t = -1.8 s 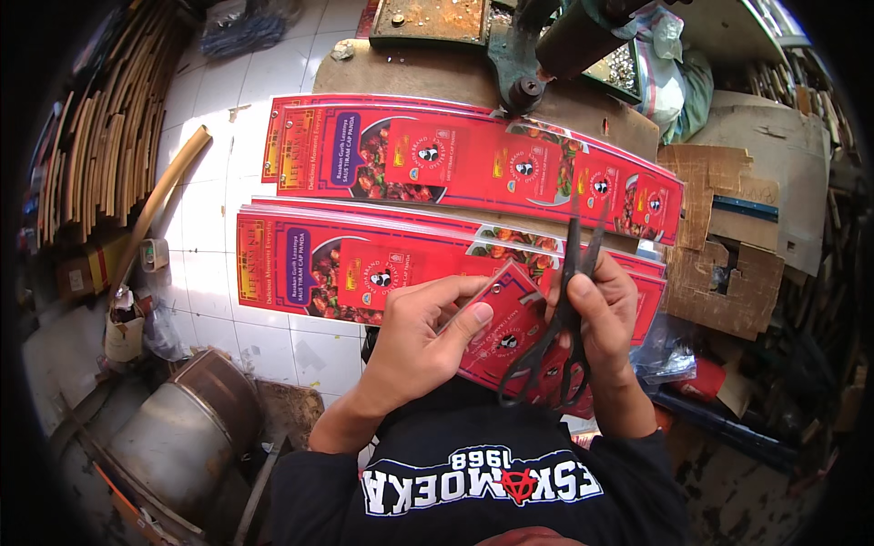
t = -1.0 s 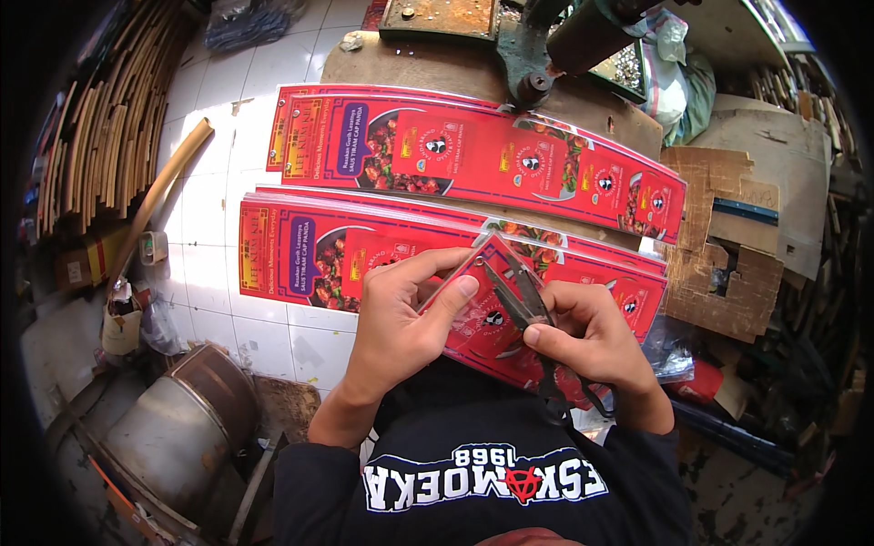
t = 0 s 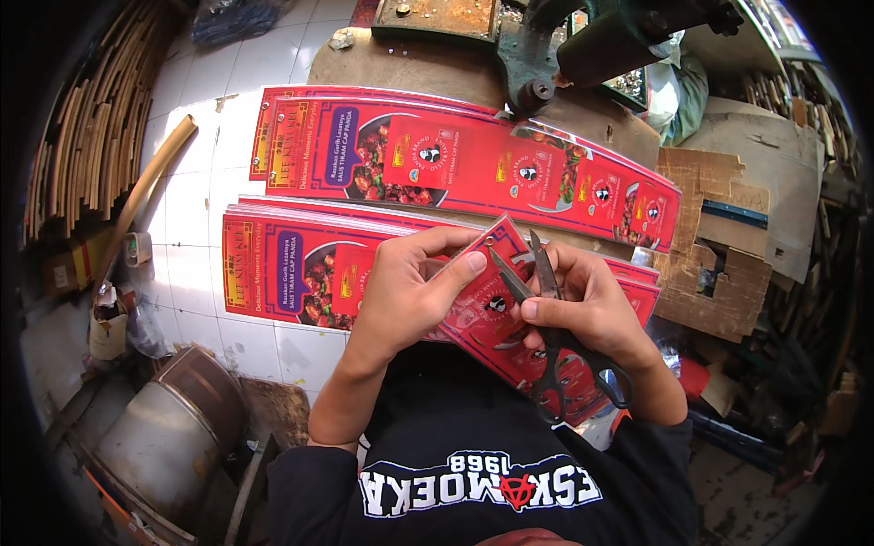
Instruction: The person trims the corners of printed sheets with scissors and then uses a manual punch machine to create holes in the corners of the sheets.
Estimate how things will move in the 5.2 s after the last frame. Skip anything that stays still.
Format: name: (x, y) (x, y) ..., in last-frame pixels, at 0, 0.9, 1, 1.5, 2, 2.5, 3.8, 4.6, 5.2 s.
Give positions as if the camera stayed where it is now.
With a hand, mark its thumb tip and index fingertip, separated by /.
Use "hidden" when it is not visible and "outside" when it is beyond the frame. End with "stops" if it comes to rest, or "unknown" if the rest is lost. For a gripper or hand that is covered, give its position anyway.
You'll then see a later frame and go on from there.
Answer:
black scissors: (556, 332) (543, 325) (540, 325) (529, 324) (540, 324) (550, 327) (548, 327) (608, 288) (573, 349)
left hand: (481, 257)/(487, 234) (468, 263)/(472, 251) (468, 261)/(471, 250) (470, 255)/(473, 239) (484, 255)/(491, 233) (487, 253)/(495, 227) (480, 249)/(493, 232) (476, 258)/(486, 231) (487, 263)/(484, 248)
right hand: (524, 303)/(527, 287) (500, 288)/(509, 290) (497, 287)/(506, 289) (500, 288)/(502, 288) (519, 291)/(521, 287) (532, 288)/(531, 279) (521, 281)/(514, 277) (616, 248)/(604, 229) (549, 335)/(537, 320)

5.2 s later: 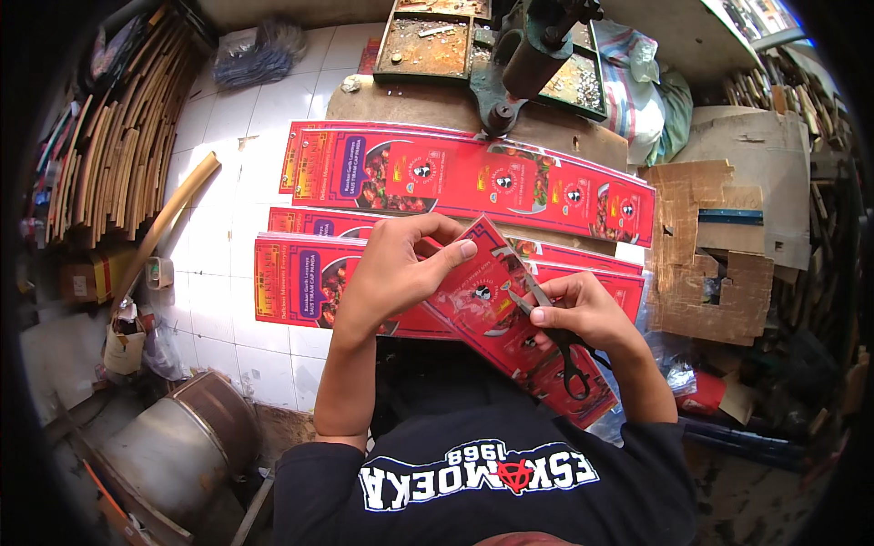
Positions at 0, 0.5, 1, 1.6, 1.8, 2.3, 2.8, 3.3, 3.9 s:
black scissors: (557, 330) (565, 348) (591, 325) (524, 309) (519, 295) (519, 286) (561, 295) (571, 291) (526, 289)
long red printed sheet: (512, 328) (514, 333) (528, 333) (529, 320) (523, 302) (515, 280) (540, 281) (546, 291) (516, 287)
left hand: (468, 248)/(467, 240) (468, 238)/(460, 236) (440, 272)/(443, 247) (461, 250)/(465, 231) (461, 236)/(464, 221) (462, 235)/(461, 216) (497, 251)/(488, 224) (496, 255)/(497, 229) (466, 252)/(470, 232)
right hand: (532, 316)/(523, 308) (542, 330)/(534, 322) (583, 291)/(584, 283) (492, 275)/(504, 272) (489, 260)/(503, 261) (485, 260)/(506, 265) (521, 271)/(541, 280) (526, 262)/(536, 275) (491, 261)/(502, 269)

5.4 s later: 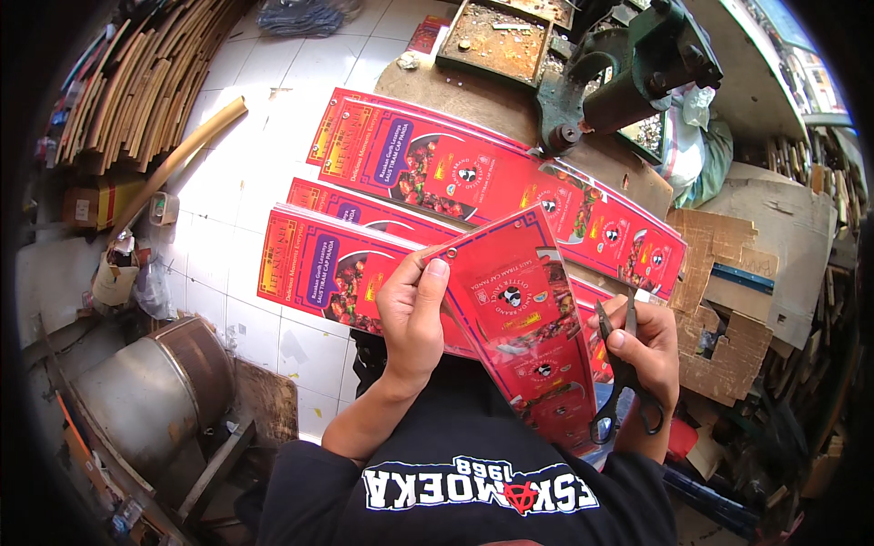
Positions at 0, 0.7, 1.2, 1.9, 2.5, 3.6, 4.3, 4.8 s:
black scissors: (623, 369) (557, 432) (625, 368) (583, 341) (574, 342) (582, 366) (552, 393) (571, 394)
long red printed sheet: (530, 341) (416, 353) (388, 404) (372, 385) (372, 383) (381, 384) (394, 374) (393, 338)
left hand: (435, 263)/(452, 250) (310, 324)/(354, 279) (290, 338)/(304, 340) (285, 336)/(299, 333) (280, 319)/(300, 327) (278, 322)/(301, 327) (259, 313)/(282, 264) (259, 295)/(295, 242)
right hand: (611, 337)/(607, 334) (528, 429)/(533, 421) (665, 309)/(641, 312) (582, 308)/(577, 309) (574, 306)/(568, 310) (581, 340)/(574, 341) (558, 385)/(554, 387) (543, 398)/(539, 383)

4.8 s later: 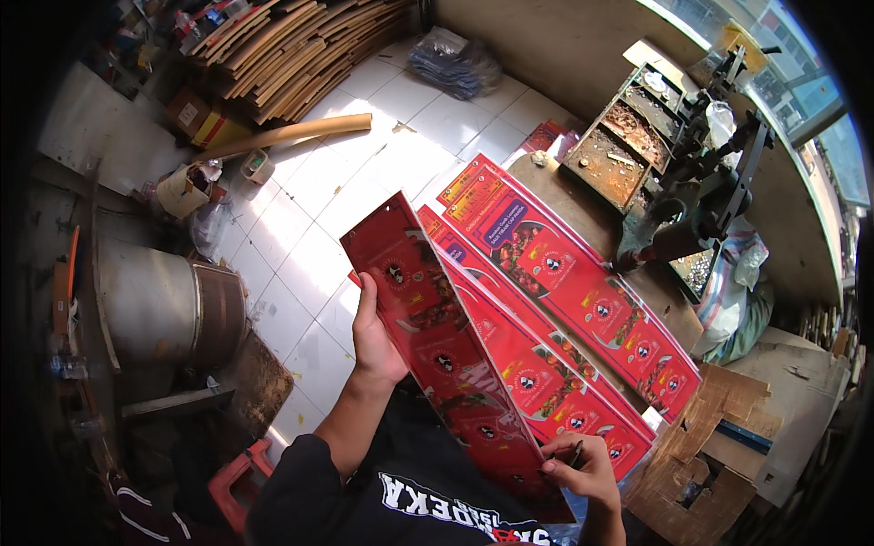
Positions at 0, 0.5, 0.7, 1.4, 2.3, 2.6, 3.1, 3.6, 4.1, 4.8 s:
black scissors: (568, 471) (583, 483) (576, 485) (581, 484) (580, 434) (573, 437) (599, 467) (624, 496) (612, 495) (585, 434)
long red printed sheet: (451, 362) (444, 357) (435, 365) (424, 368) (442, 372) (443, 369) (476, 348) (521, 379) (513, 409) (550, 406)
left hand: (362, 274)/(410, 251) (372, 288)/(420, 264) (366, 304)/(422, 279) (342, 299)/(392, 272) (358, 292)/(389, 273) (356, 293)/(392, 275) (416, 300)/(445, 287) (419, 262)/(436, 260) (423, 295)/(430, 293) (504, 320)/(507, 318)
right hand: (544, 467)/(545, 454) (552, 478)/(553, 465) (534, 483)/(533, 468) (558, 496)/(550, 476) (567, 445)/(547, 435) (557, 450)/(538, 437) (566, 476)/(565, 465) (599, 502)/(601, 491) (596, 501)/(601, 480) (585, 423)/(592, 414)

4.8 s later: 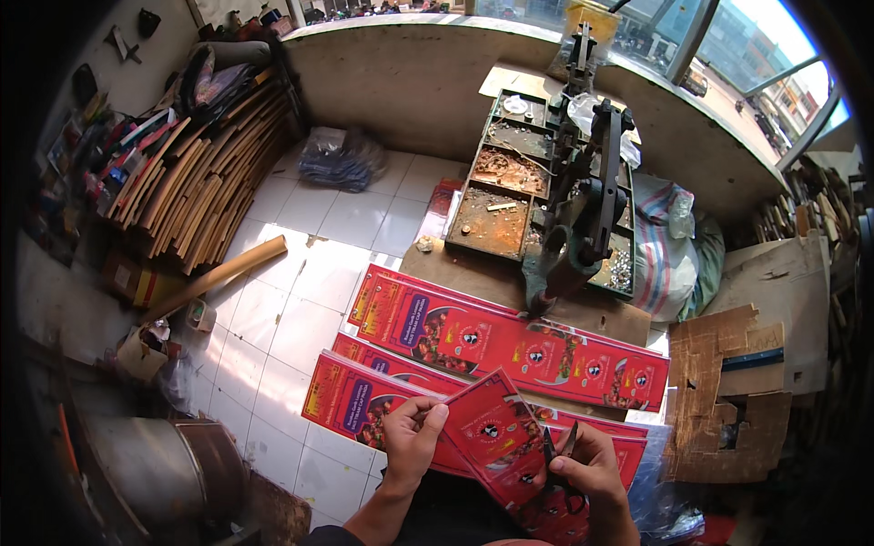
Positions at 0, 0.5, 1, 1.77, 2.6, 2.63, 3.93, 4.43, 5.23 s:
black scissors: (559, 472) (527, 459) (524, 459) (523, 460) (527, 462) (524, 456) (539, 446) (562, 508) (561, 513)
long red printed sheet: (516, 461) (509, 456) (505, 459) (509, 459) (522, 450) (519, 444) (525, 447) (426, 445) (419, 445)
left hand: (441, 408)/(444, 405) (450, 406)/(448, 406) (446, 406)/(443, 404) (449, 407)/(450, 409) (476, 392)/(479, 394) (475, 390)/(479, 392) (475, 390)/(478, 382) (326, 383)/(335, 369) (313, 392)/(319, 376)
right hand: (554, 464)/(558, 453) (522, 437)/(526, 433) (522, 439)/(525, 434) (517, 439)/(522, 436) (522, 433)/(525, 426) (519, 429)/(522, 422) (536, 417)/(536, 406) (552, 500)/(547, 491) (541, 503)/(536, 487)

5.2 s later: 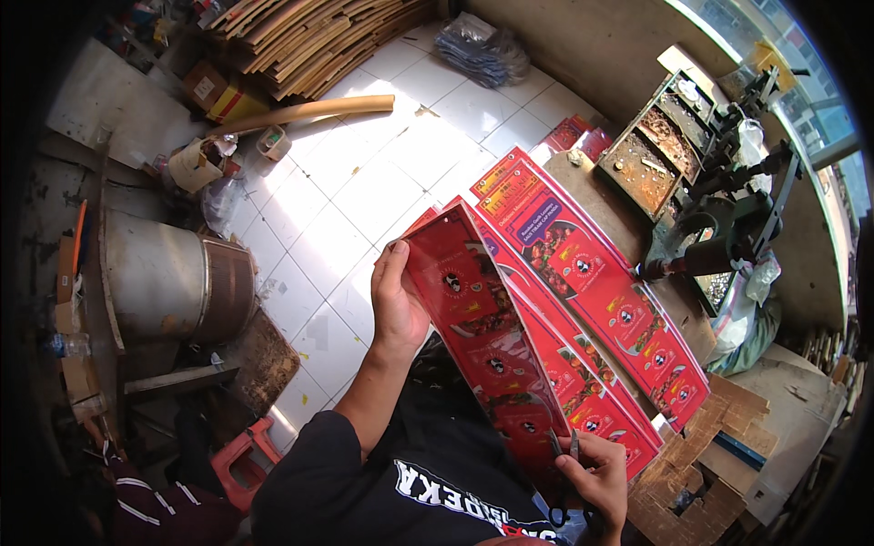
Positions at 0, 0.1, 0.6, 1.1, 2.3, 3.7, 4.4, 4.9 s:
black scissors: (571, 480) (574, 482) (582, 476) (592, 456) (598, 476) (582, 400) (593, 404) (593, 396)
long red printed sheet: (489, 348) (490, 348) (487, 347) (500, 344) (530, 353) (584, 384) (585, 390) (578, 398)
left hand: (402, 244)/(417, 230) (401, 244)/(417, 231) (386, 240)/(413, 222) (388, 242)/(410, 225) (434, 243)/(447, 238) (559, 329)/(566, 324) (561, 329)/(567, 327) (554, 324)/(561, 320)
right hand: (560, 461)/(562, 444) (563, 461)/(566, 443) (570, 457)/(572, 440) (581, 441)/(583, 422) (592, 460)/(587, 446) (574, 367)/(574, 360) (582, 366)/(579, 366) (576, 353)/(571, 358)

